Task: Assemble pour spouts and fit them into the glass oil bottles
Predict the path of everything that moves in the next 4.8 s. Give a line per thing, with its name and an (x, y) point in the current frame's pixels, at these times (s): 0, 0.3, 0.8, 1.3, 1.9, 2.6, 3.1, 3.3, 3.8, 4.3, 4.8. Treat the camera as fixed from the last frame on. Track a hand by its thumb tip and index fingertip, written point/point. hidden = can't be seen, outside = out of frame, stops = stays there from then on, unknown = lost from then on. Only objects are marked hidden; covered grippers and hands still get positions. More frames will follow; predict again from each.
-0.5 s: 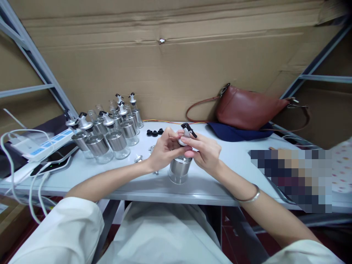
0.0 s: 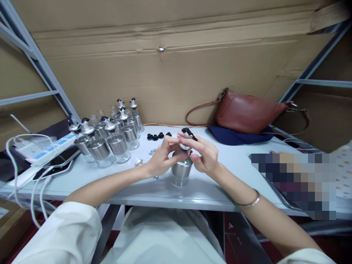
glass oil bottle with steel sleeve: (181, 169) (164, 168) (100, 163) (101, 151) (102, 147) stops
assembled pour spout with black lever: (186, 141) (164, 140) (82, 142) (89, 129) (92, 125) stops
left hand: (185, 157)/(180, 147) (162, 157)/(158, 143) (89, 152)/(76, 143) (107, 148)/(87, 133) (151, 148)/(155, 144) (165, 176)/(168, 158) (165, 167)/(167, 162) (166, 168)/(168, 164) (165, 166)/(166, 159) (166, 165)/(172, 156) (168, 166)/(174, 160)
right hand: (191, 157)/(179, 142) (194, 155)/(193, 135) (193, 153)/(190, 135) (192, 152)/(185, 137) (179, 147)/(172, 144) (173, 167)/(165, 159) (173, 166)/(167, 161) (174, 164)/(169, 162) (171, 158)/(167, 157) (173, 150)/(170, 152) (173, 150)/(173, 154)

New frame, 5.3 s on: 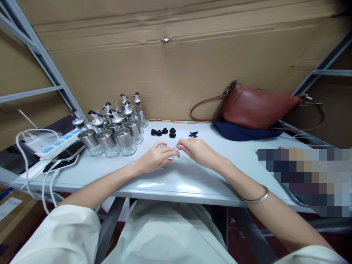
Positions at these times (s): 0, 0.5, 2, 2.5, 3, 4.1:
right hand: (177, 146)/(179, 150) (192, 136)/(191, 139) (184, 148)/(186, 148) (180, 152)/(183, 150) (183, 145)/(174, 140) (179, 153)/(178, 153)

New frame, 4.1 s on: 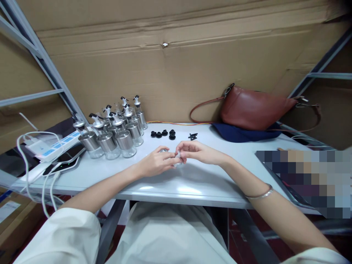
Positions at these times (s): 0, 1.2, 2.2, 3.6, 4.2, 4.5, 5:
silver spout body: (179, 155) (184, 147) (187, 140) (185, 141) (184, 140) stops
left hand: (174, 165)/(181, 162) (173, 132)/(173, 134) (165, 137)/(166, 141) (172, 143)/(173, 140) (176, 146)/(176, 139) stops
right hand: (179, 155)/(178, 155) (185, 139)/(185, 144) (189, 139)/(187, 137) (187, 142)/(190, 140) (186, 144)/(188, 140) (186, 145)/(188, 141) (183, 143)/(184, 142)

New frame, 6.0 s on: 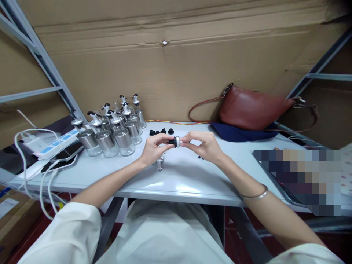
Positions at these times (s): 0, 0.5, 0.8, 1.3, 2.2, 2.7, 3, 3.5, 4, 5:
silver spout body: (179, 142) (178, 144) (178, 145) (176, 142) (179, 141) (178, 145) (177, 148) stops
black ribbed stopper: (173, 142) (173, 144) (173, 145) (172, 144) (178, 144) (178, 147) (177, 151) stops
left hand: (175, 146)/(174, 140) (176, 148)/(176, 145) (178, 149)/(176, 147) (174, 146)/(174, 144) (178, 144)/(175, 139) (178, 149)/(180, 140) (179, 153)/(186, 144) (181, 156)/(183, 145) (180, 160)/(182, 145) (179, 156)/(181, 144)
right hand: (181, 144)/(181, 145) (178, 145)/(183, 147) (178, 146)/(182, 149) (179, 140)/(177, 141) (179, 144)/(175, 143) (180, 151)/(174, 150) (179, 154)/(172, 155) (176, 156)/(172, 154) (182, 158)/(171, 156) (178, 156)/(172, 155)

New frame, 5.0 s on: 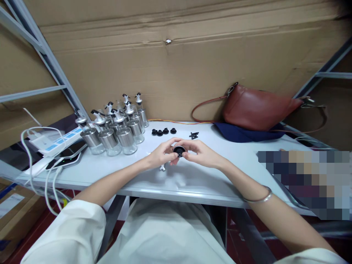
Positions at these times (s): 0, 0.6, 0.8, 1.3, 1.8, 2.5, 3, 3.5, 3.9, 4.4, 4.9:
silver spout body: (179, 147) (181, 147) (181, 146) (181, 140) (180, 139) (182, 141) (182, 142) (183, 142) (181, 140) stops
black spout lever cap: (194, 136) hidden hidden hidden hidden (194, 137) (196, 140) (195, 138) (182, 134) (185, 132) (183, 131)
left hand: (182, 156)/(184, 144) (184, 157)/(184, 142) (181, 156)/(184, 146) (178, 151)/(178, 142) (179, 151)/(178, 140) (178, 151)/(184, 146) (179, 153)/(185, 145) (180, 152)/(186, 146) (179, 151)/(184, 145) (178, 149)/(185, 141) (177, 147)/(186, 141)
right hand: (180, 155)/(174, 154) (183, 159)/(179, 147) (182, 157)/(183, 148) (182, 151)/(184, 143) (180, 152)/(183, 139) (204, 140)/(195, 139) (202, 141)/(192, 138) (201, 139)/(197, 140) (186, 137)/(184, 135) (188, 136)/(180, 131) (187, 136)/(179, 130)

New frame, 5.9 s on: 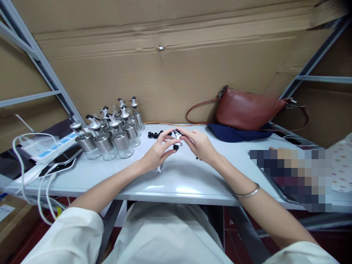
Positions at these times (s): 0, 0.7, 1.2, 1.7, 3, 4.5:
silver spout body: (178, 139) (177, 139) (175, 138) (175, 137) (175, 139) (183, 129)
black ribbed stopper: (176, 147) (175, 147) (174, 146) (174, 146) (175, 143) (184, 136)
black spout lever cap: (177, 132) (177, 132) (173, 132) (172, 132) hidden (180, 122)
left hand: (174, 150)/(182, 142) (173, 150)/(180, 141) (172, 149)/(177, 140) (173, 149)/(176, 139) (175, 147)/(170, 144) (87, 104)/(87, 97)
right hand: (182, 137)/(174, 129) (182, 138)/(175, 130) (176, 145)/(176, 135) (176, 144)/(176, 136) (177, 147)/(172, 138) (182, 138)/(179, 133)

